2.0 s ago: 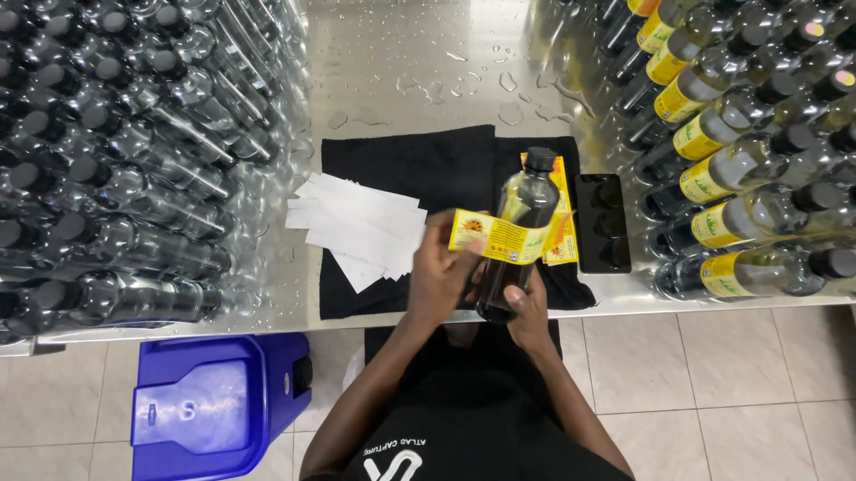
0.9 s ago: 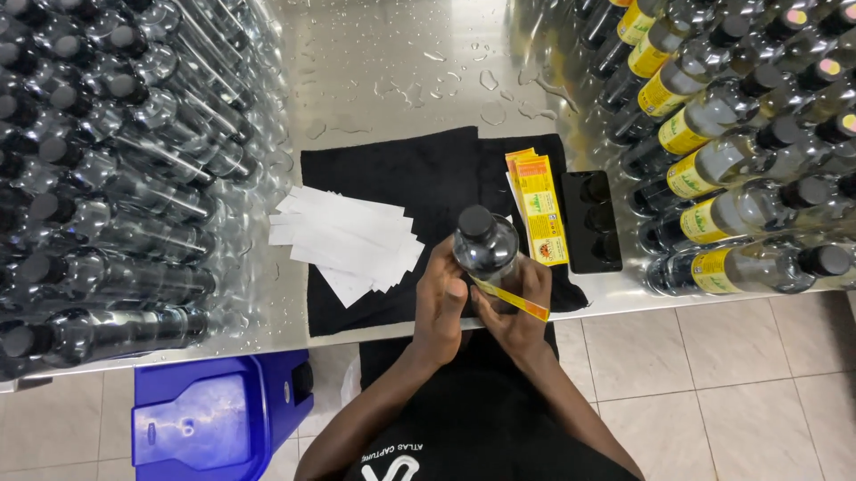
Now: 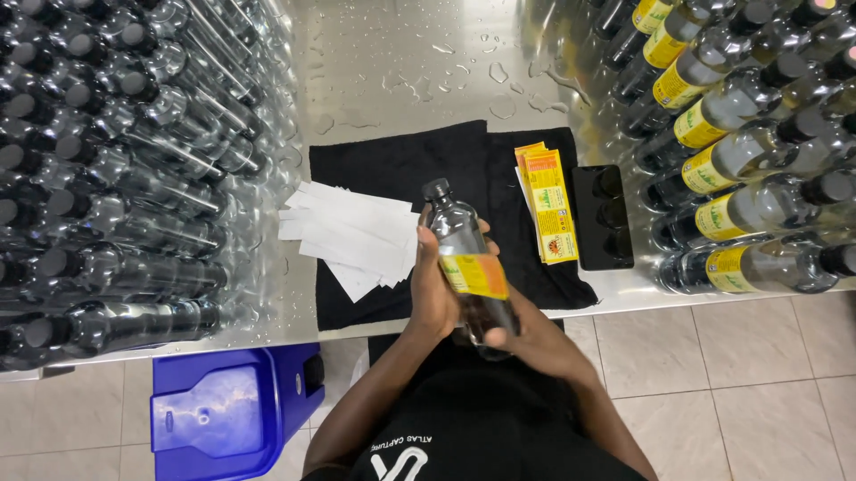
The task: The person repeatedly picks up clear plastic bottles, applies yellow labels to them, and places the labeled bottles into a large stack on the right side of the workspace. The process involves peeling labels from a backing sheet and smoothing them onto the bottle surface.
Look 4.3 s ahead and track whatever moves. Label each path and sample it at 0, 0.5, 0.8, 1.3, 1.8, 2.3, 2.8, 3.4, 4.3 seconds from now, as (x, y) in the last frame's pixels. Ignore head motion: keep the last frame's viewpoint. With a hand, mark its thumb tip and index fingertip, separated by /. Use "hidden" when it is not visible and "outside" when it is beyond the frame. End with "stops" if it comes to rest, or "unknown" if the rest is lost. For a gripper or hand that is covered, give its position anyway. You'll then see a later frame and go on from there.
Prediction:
clear plastic bottle with black cap: (469, 267) (480, 277) (484, 271) (484, 259) (482, 268) (483, 264) (500, 264) (595, 34) outside
yellow label: (473, 275) (488, 277) (488, 274) (480, 266) (477, 272) (479, 264) (499, 274) (585, 50) outside
left hand: (421, 237)/(448, 200) (497, 270)/(467, 208) (515, 288)/(487, 222) (511, 280)/(491, 231) (504, 272)/(488, 222) (513, 263)/(492, 227) (508, 291)/(482, 230) (482, 280)/(442, 221) (381, 267)/(374, 243)
right hand: (480, 332)/(473, 287) (506, 320)/(475, 309) (491, 326)/(481, 301) (483, 321)/(504, 275) (475, 322)/(512, 275) (478, 318)/(518, 276) (488, 320)/(511, 278) (539, 96)/(576, 67) outside

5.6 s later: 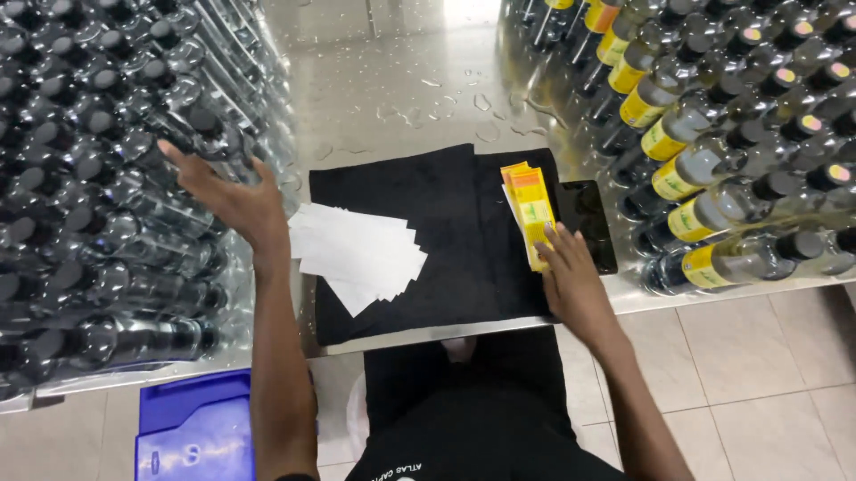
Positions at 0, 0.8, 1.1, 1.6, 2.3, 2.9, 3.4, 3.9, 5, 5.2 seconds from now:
clear plastic bottle with black cap: (234, 154) (475, 238) (477, 232) (472, 231) (466, 228) stops
yellow label: (534, 218) (534, 218) (544, 215) (539, 227) (528, 238) (519, 266) (493, 273) (535, 283) (537, 263) (594, 252)
white label backing sheet: hidden hidden hidden (539, 229) (528, 240) (522, 272) (481, 264) (537, 304) (414, 250) (354, 241)
left hand: (254, 153)/(163, 143) (486, 224)/(429, 187) (488, 215)/(438, 186) (479, 215)/(437, 197) (485, 235)/(483, 226) (518, 264)/(513, 255) (438, 226)/(426, 217) (521, 261)/(503, 237) (363, 226)/(382, 222) (300, 220)/(309, 210)
right hand: (544, 268)/(535, 240) (551, 268)/(543, 250) (573, 252)/(569, 237) (590, 243)/(593, 234) (552, 256)/(580, 232) (527, 270)/(533, 255) (543, 304)/(545, 304) (548, 264)/(548, 256) (589, 270)/(589, 268) (650, 264)/(654, 259)

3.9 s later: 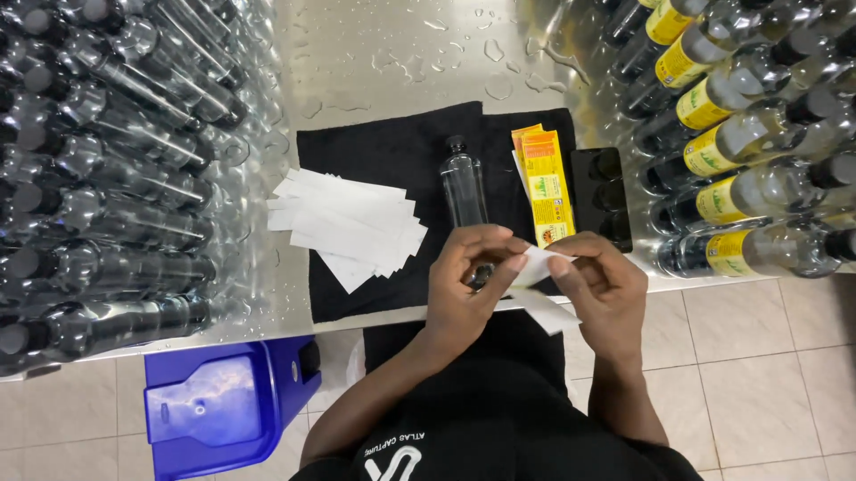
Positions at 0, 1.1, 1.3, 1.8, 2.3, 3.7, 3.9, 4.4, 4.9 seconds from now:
yellow label: (538, 271) (542, 248) (605, 237) (474, 251) (471, 237) (483, 216) (482, 215) stops
white label backing sheet: (539, 291) (409, 225) (344, 212) (347, 218) stops
left hand: (525, 259)/(507, 230) (350, 205)/(372, 199) (281, 194)/(291, 182) (441, 229)/(456, 216) (433, 229)/(431, 221) (446, 205)/(440, 191) (444, 204)/(440, 192) (446, 199)/(442, 191) (446, 197)/(443, 191)
right hand: (555, 260)/(556, 249) (600, 269)/(600, 265) (670, 263)/(674, 256) (508, 292)/(490, 294) (534, 272)/(526, 248) (500, 188)/(507, 195) stops

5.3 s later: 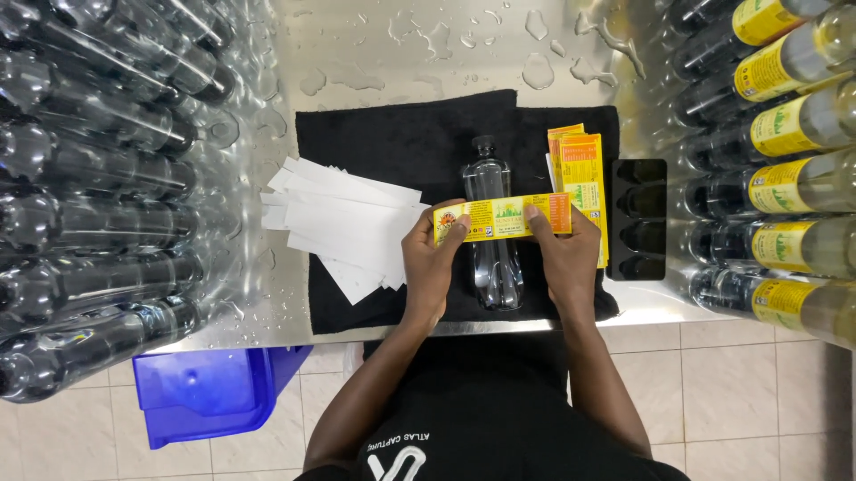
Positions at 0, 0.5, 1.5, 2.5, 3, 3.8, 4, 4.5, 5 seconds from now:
clear plastic bottle with black cap: (492, 224) (492, 224) (550, 265) (489, 304) (483, 290) (496, 301) (491, 307) (502, 291) (505, 291)
yellow label: (502, 218) (493, 226) (537, 316) (520, 370) (529, 337) (511, 333) (509, 345) (510, 325) (509, 313)
left hand: (470, 220)/(464, 205) (463, 224)/(455, 213) (461, 369)/(421, 312) (425, 338)/(469, 236) (458, 316)/(469, 217) (535, 333)/(507, 257) (522, 315)/(505, 249) (512, 294)/(504, 234) (530, 296)/(504, 239)
right hand: (530, 210)/(533, 221) (505, 218)/(518, 229) (516, 335)/(516, 291) (481, 324)/(520, 280) (467, 352)/(496, 287) (508, 352)/(498, 323) (506, 351)/(504, 318) (497, 341)/(520, 295) (496, 337)/(528, 294)

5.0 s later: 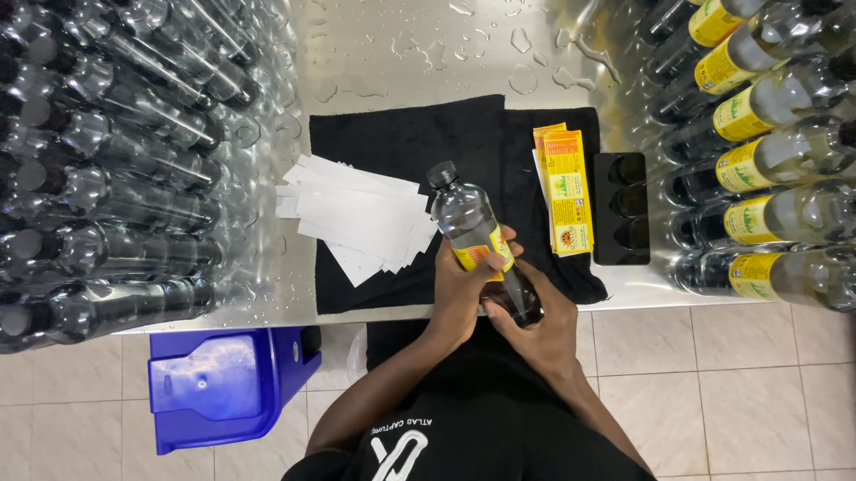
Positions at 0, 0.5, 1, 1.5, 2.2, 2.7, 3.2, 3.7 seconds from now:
clear plastic bottle with black cap: (484, 247) (474, 272) (485, 275) (543, 204) outside outside outside outside
yellow label: (481, 254) (475, 277) (491, 287) (529, 219) outside outside outside outside
left hand: (507, 253)/(488, 213) (516, 278)/(489, 231) (461, 264)/(484, 222) (572, 256)/(512, 167) (391, 283)/(355, 248) (390, 287)/(376, 254) (307, 199)/(270, 168) (199, 40)/(94, 24)
right hand: (482, 301)/(511, 262) (477, 312)/(516, 272) (488, 319)/(527, 273) (522, 224)/(544, 198) (595, 1)/outside outside/(628, 6) outside (539, 262)/(542, 230)

